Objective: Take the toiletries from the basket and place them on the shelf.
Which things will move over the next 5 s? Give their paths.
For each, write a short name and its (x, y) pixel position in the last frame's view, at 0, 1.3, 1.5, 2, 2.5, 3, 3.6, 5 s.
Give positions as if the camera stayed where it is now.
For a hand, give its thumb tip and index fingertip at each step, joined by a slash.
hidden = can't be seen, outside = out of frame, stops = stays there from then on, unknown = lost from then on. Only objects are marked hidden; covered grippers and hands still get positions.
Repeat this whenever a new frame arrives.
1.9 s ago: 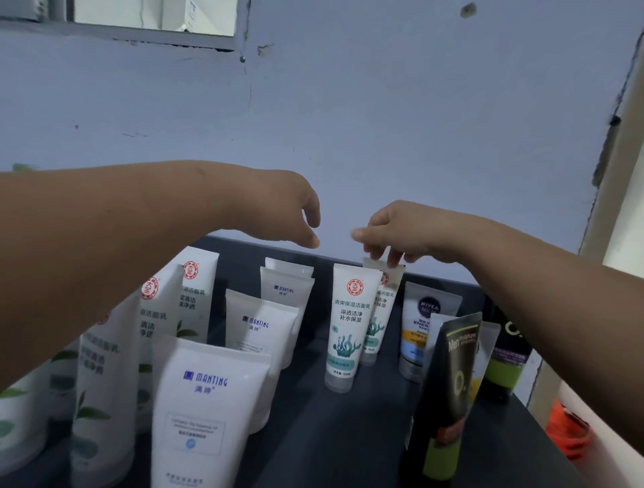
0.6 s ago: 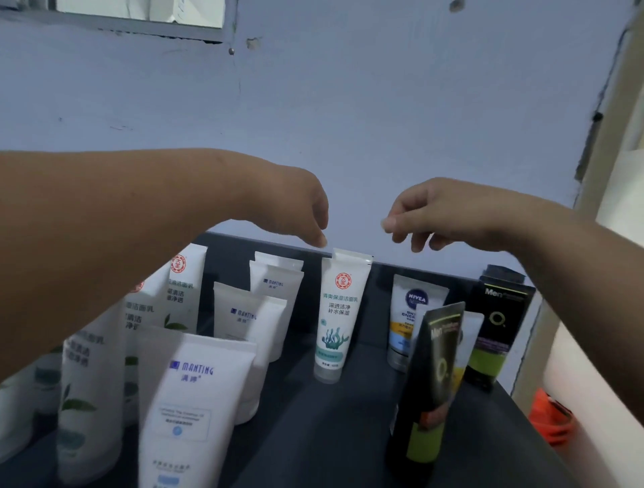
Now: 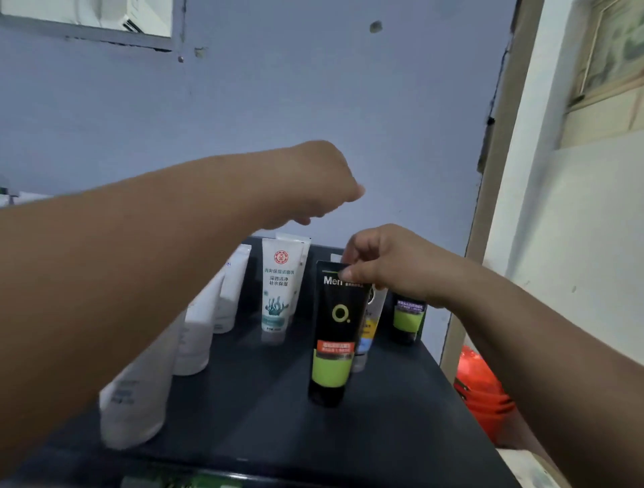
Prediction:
black Mentholatum tube with orange band: (336, 334) (307, 318) (307, 316) (303, 313) (304, 313) (303, 313) (283, 237) (458, 359)
Nivea Men face wash tube: (369, 324) (356, 318) (347, 309) (339, 304) (337, 305) (335, 303) (344, 357) (339, 385)
left hand: (363, 186)/(350, 190) (328, 366)/(319, 339) (328, 366)/(319, 339) (320, 362)/(313, 336) (322, 360)/(313, 331) (319, 358)/(316, 336) (305, 296)/(302, 276) (384, 281)/(373, 272)
right hand: (337, 276)/(343, 275) (344, 347)/(349, 330) (332, 337)/(338, 322) (364, 339)/(373, 300) (346, 324)/(335, 309) (322, 329)/(327, 315) (339, 394)/(331, 370) (452, 385)/(435, 360)

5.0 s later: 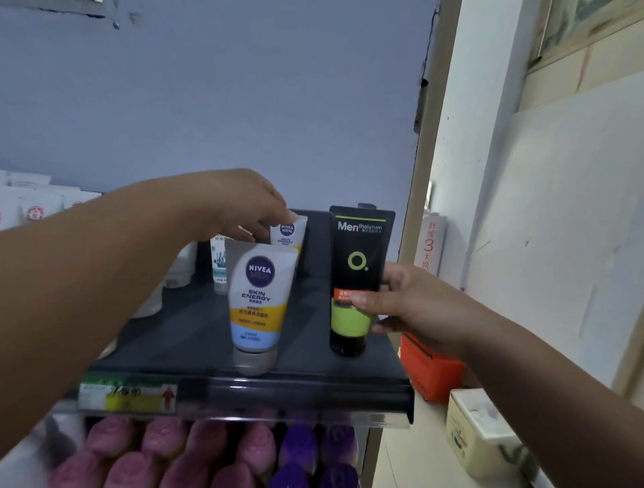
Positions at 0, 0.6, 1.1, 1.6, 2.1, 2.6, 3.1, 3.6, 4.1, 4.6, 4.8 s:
black Mentholatum tube with orange band: (355, 280) (326, 298) (321, 300) stops
Nivea Men face wash tube: (258, 305) (257, 305) (242, 306) (243, 304) (243, 304) (243, 304) (243, 306) (245, 306) stops
Nivea Men face wash tube: (288, 235) (288, 235) (288, 235) (288, 235) (288, 235) (288, 235) (288, 235) (288, 235) (288, 235) (300, 225) (320, 210)
black Mentholatum tube with purple band: (343, 233) (343, 233) (343, 233) (343, 233) (354, 245) (373, 284) (381, 305) (386, 302) stops
left hand: (296, 222)/(292, 216) (259, 273)/(265, 267) (244, 270)/(253, 266) (278, 231)/(272, 205) (295, 202)/(288, 196) (257, 179)/(253, 211) (244, 361)/(259, 320) (250, 359)/(244, 273) (219, 261)/(205, 220) (180, 268)/(178, 217) (177, 230)/(177, 183)
right hand: (345, 297)/(340, 284) (316, 319)/(312, 302) (316, 323)/(310, 301) (366, 268)/(378, 261) (336, 262)/(343, 259) (360, 318)/(353, 301) (368, 344)/(363, 321) (405, 349)/(386, 309) (337, 239)/(341, 241) (298, 231)/(300, 237) (321, 200)/(322, 197)

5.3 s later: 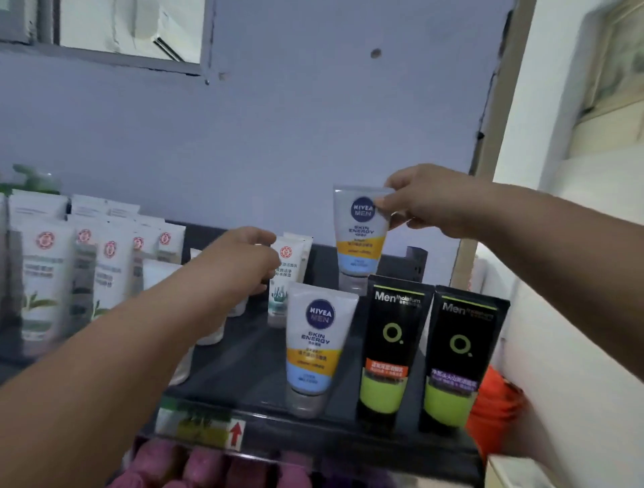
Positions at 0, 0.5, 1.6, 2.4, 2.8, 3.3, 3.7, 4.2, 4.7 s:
white tube with teal seaweed print: (282, 280) (282, 280) (282, 280) (278, 279) (255, 277) (234, 315) (234, 315) (239, 313) (240, 320)
white tube with teal seaweed print: (304, 262) (304, 262) (304, 262) (302, 262) (291, 251) (283, 287) (282, 302) (274, 319) (288, 312)
Nivea Men face wash tube: (360, 237) (298, 287) (292, 290) stops
left hand: (275, 262)/(282, 239) (257, 246)/(281, 284) (251, 208)/(247, 194) (231, 213)/(232, 186) (225, 197)/(228, 178) (245, 233)/(239, 236) (243, 246)/(241, 248) (246, 244)/(243, 246) (247, 258)/(245, 257)
right hand: (374, 205)/(373, 208) (342, 282)/(338, 269) (287, 235)/(292, 228) (281, 247)/(288, 243) (262, 227)/(273, 227) (247, 261)/(265, 256) (252, 220)/(262, 251) (278, 250)/(271, 254) (280, 258)/(282, 253)

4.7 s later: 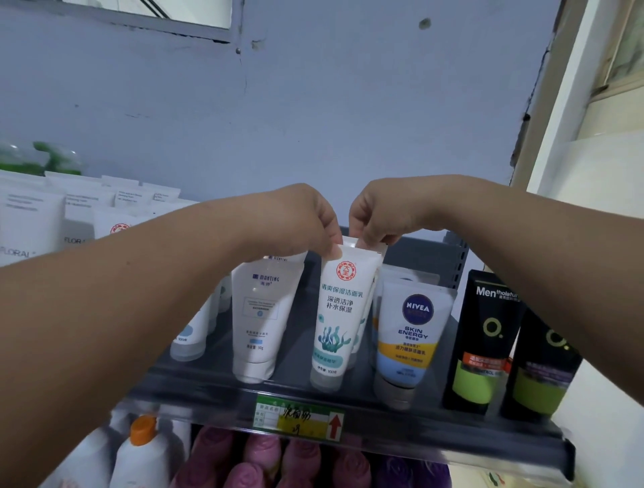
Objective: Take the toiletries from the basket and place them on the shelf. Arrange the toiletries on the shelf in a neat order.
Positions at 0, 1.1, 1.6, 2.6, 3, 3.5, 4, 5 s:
white tube with teal seaweed print: (367, 304) (351, 243) (350, 241) stops
left hand: (341, 252)/(339, 251) (326, 251)/(330, 253) (323, 250)/(330, 252) (217, 207)/(215, 166) (160, 431)/(163, 363) unknown
right hand: (358, 249)/(359, 244) (345, 244)/(346, 239) (346, 244)/(345, 239) (359, 248)/(347, 225) outside/(305, 436) (399, 409)/(381, 358) (252, 363)/(244, 297) unknown

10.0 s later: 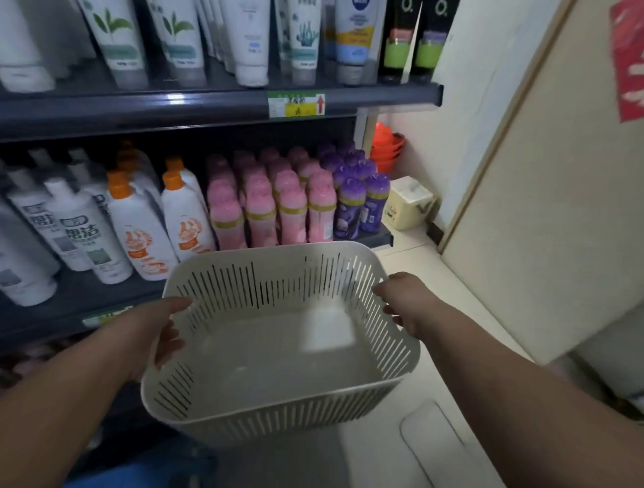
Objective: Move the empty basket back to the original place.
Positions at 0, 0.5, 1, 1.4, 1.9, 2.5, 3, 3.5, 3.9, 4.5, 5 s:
white slotted plastic basket: (282, 342) (321, 326) (365, 303) (407, 294) (443, 292) (472, 292) (480, 299) (526, 311) (588, 335) outside outside
left hand: (197, 300)/(181, 324) (249, 276)/(237, 296) (303, 248)/(290, 262) (353, 241)/(343, 252) (398, 231)/(387, 238) (425, 217)/(411, 222) (438, 217)/(421, 226) (486, 226)/(470, 234) (553, 241)/(533, 247) outside outside
right hand: (373, 289)/(375, 291) (415, 284)/(415, 287) (458, 270)/(458, 273) (505, 267)/(502, 273) (552, 274)/(549, 277) (598, 290)/(597, 296) (616, 307)/(619, 308) outside outside outside outside

